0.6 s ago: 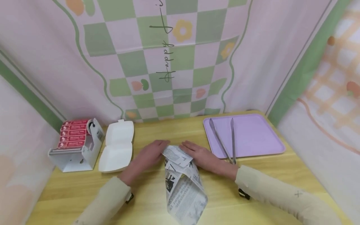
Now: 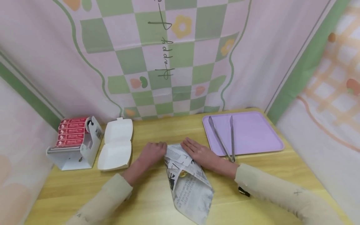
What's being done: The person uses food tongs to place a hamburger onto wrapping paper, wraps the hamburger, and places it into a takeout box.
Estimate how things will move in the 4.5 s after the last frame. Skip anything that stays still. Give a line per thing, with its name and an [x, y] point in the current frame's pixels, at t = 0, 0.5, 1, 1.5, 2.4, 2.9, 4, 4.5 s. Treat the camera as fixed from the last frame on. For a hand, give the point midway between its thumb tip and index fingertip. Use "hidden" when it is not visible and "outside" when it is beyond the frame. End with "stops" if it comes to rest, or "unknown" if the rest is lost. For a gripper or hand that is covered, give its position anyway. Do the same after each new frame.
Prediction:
hamburger in newspaper-print wrapping paper: [187, 177] [190, 178] [189, 178] [189, 178] [190, 173] [188, 172] [189, 165] [188, 166]
left hand: [170, 146] [185, 162] [187, 167] [188, 179] [187, 178] [188, 178] [181, 169] [179, 167]
right hand: [195, 147] [194, 151] [196, 159] [201, 174] [203, 175] [208, 176] [215, 167] [215, 167]

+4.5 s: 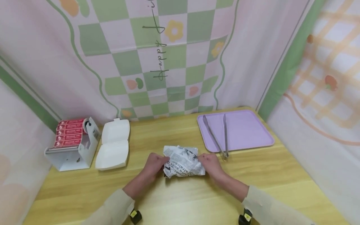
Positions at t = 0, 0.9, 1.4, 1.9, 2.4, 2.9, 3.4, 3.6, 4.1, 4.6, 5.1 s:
hamburger in newspaper-print wrapping paper: [183, 162] [181, 155] [176, 139] [176, 137] [169, 136] [168, 136] [169, 136] [169, 137] [169, 137] [169, 138] [171, 141]
left hand: [175, 163] [187, 156] [181, 139] [180, 137] [167, 140] [169, 145] [166, 145] [163, 144] [161, 144] [166, 124] [174, 137]
right hand: [209, 162] [200, 152] [194, 144] [188, 125] [178, 130] [174, 130] [174, 130] unknown

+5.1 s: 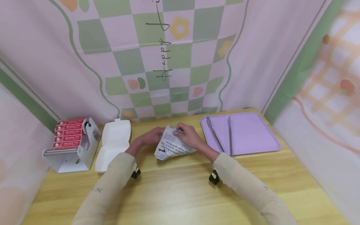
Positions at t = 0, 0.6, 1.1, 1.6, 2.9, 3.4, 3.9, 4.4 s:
hamburger in newspaper-print wrapping paper: [173, 144] [175, 146] [175, 146] [175, 148] [181, 146] [178, 147] [176, 143] [176, 143]
left hand: [177, 139] [180, 146] [178, 148] [173, 138] [183, 149] [175, 144] [182, 148] [184, 146]
right hand: [182, 133] [185, 133] [181, 134] [181, 136] [201, 142] [184, 132] [189, 132] [184, 143]

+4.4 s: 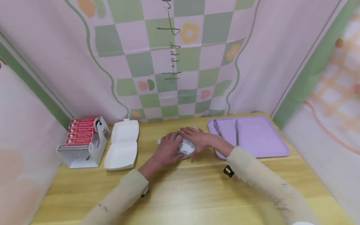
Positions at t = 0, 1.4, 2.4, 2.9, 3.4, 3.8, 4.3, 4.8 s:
left hand: [190, 147] [178, 143] [133, 149] unknown
right hand: [191, 144] [190, 144] [180, 141] [179, 136] stops

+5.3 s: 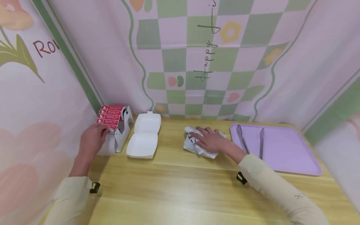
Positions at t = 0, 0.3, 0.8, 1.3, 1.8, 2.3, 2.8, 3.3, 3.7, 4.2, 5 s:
red sticker label: [105, 128] [86, 126] [146, 137] [184, 144] [186, 144] [194, 147] [202, 153] [197, 167] [188, 164] [194, 167] [193, 166]
left hand: [114, 128] [91, 123] [155, 136] [195, 144] [197, 146] [205, 149] [209, 151] [205, 158] [203, 158] [205, 155] [207, 161]

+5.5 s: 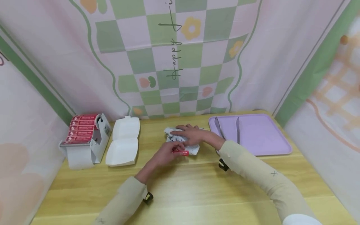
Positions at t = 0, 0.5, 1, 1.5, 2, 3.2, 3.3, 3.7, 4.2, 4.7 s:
left hand: [193, 153] [193, 147] [193, 144] [187, 143] [182, 146] [181, 146] [181, 146] [181, 150] [181, 145] [180, 145]

